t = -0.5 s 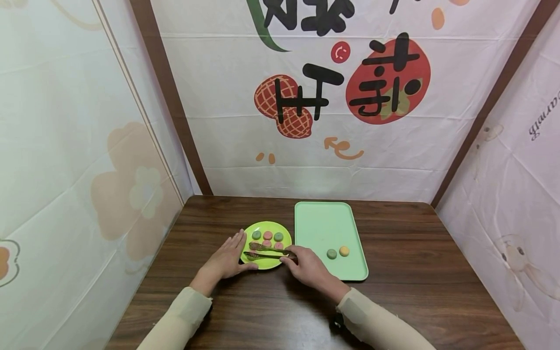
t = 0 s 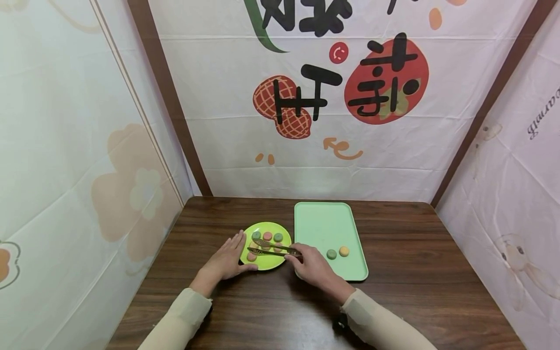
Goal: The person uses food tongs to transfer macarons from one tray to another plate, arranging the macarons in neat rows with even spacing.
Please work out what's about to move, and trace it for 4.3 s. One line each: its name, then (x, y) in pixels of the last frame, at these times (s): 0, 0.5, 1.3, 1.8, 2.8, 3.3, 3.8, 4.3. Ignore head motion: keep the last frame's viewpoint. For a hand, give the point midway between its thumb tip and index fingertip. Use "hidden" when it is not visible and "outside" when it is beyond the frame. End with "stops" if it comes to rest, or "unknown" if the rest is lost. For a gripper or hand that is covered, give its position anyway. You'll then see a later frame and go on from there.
metal food tongs: (274, 250) (285, 246) (302, 241) (314, 240) (331, 240) (338, 243) (344, 246) (348, 251)
right hand: (275, 254) (284, 250) (302, 247) (312, 245) (329, 248) (337, 251) (344, 254) (348, 258)

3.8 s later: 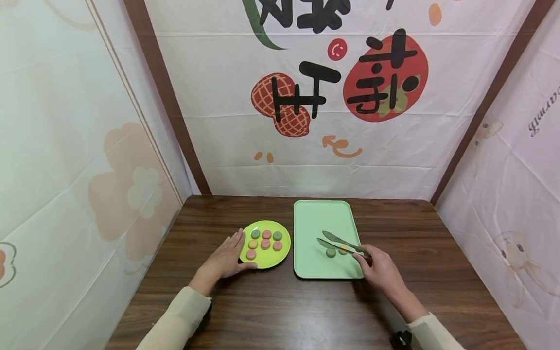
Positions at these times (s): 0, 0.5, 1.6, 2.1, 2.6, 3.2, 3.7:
metal food tongs: (343, 245) (347, 250) (348, 255) (348, 254) (342, 251) (334, 247) (327, 246)
green macaron: (331, 252) (331, 252) (330, 252) (329, 251) (323, 249) (314, 246) (309, 243)
right hand: (343, 253) (347, 257) (348, 262) (348, 261) (342, 258) (333, 254) (327, 252)

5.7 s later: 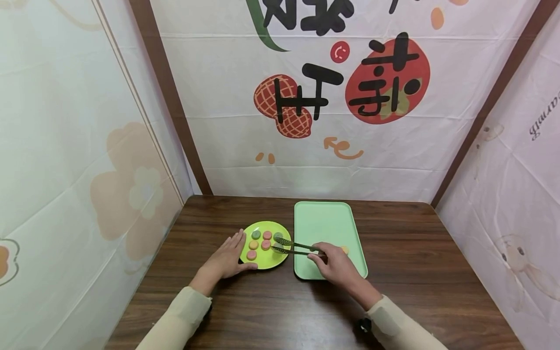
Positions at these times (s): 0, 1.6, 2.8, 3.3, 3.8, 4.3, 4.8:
metal food tongs: (297, 248) (283, 254) (280, 254) (284, 252) (294, 249) (302, 246) (311, 244)
green macaron: (279, 246) (264, 255) stops
right hand: (297, 252) (282, 259) (279, 258) (283, 254) (293, 253) (302, 251) (310, 250)

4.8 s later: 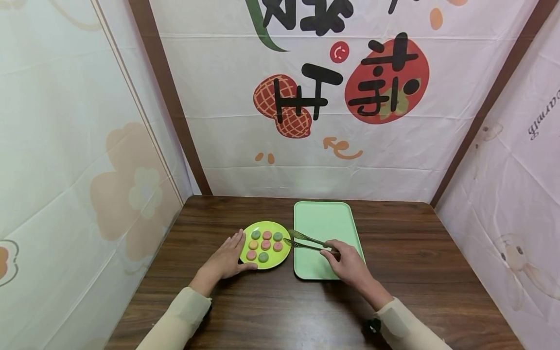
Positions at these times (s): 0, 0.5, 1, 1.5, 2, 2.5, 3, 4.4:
metal food tongs: (311, 244) (321, 242) (330, 241) (341, 244) (350, 246) (356, 249) stops
right hand: (310, 250) (319, 249) (329, 249) (340, 251) (349, 253) (357, 257) stops

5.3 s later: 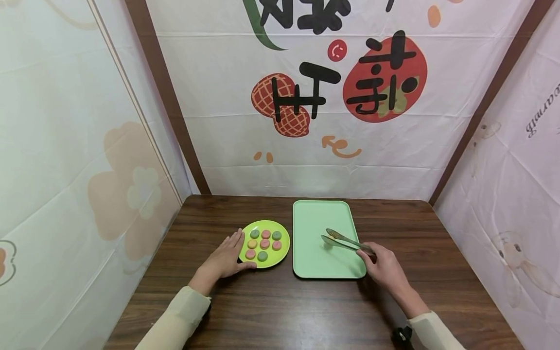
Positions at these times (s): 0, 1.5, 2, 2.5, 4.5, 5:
metal food tongs: (347, 243) (320, 241) (313, 244) (305, 246) (293, 251) (293, 251)
yellow macaron: (330, 239) (304, 238) (296, 241) (287, 244) (275, 252) (274, 253)
right hand: (347, 250) (320, 248) (313, 248) (305, 250) (292, 253) (292, 253)

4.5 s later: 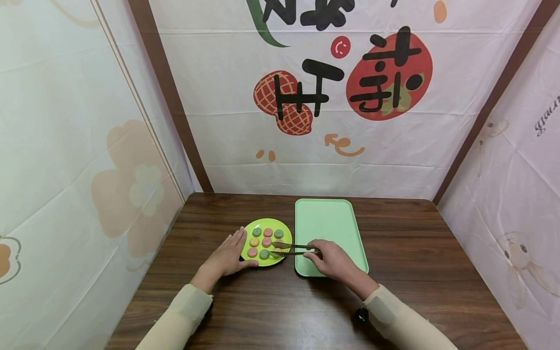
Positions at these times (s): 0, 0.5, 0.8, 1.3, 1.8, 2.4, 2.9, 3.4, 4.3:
metal food tongs: (295, 250) (295, 250) (295, 250) (295, 250) (294, 250) (295, 249) (301, 246) (311, 244) (335, 241)
right hand: (294, 252) (294, 252) (294, 252) (294, 252) (293, 251) (294, 251) (301, 250) (311, 249) (335, 247)

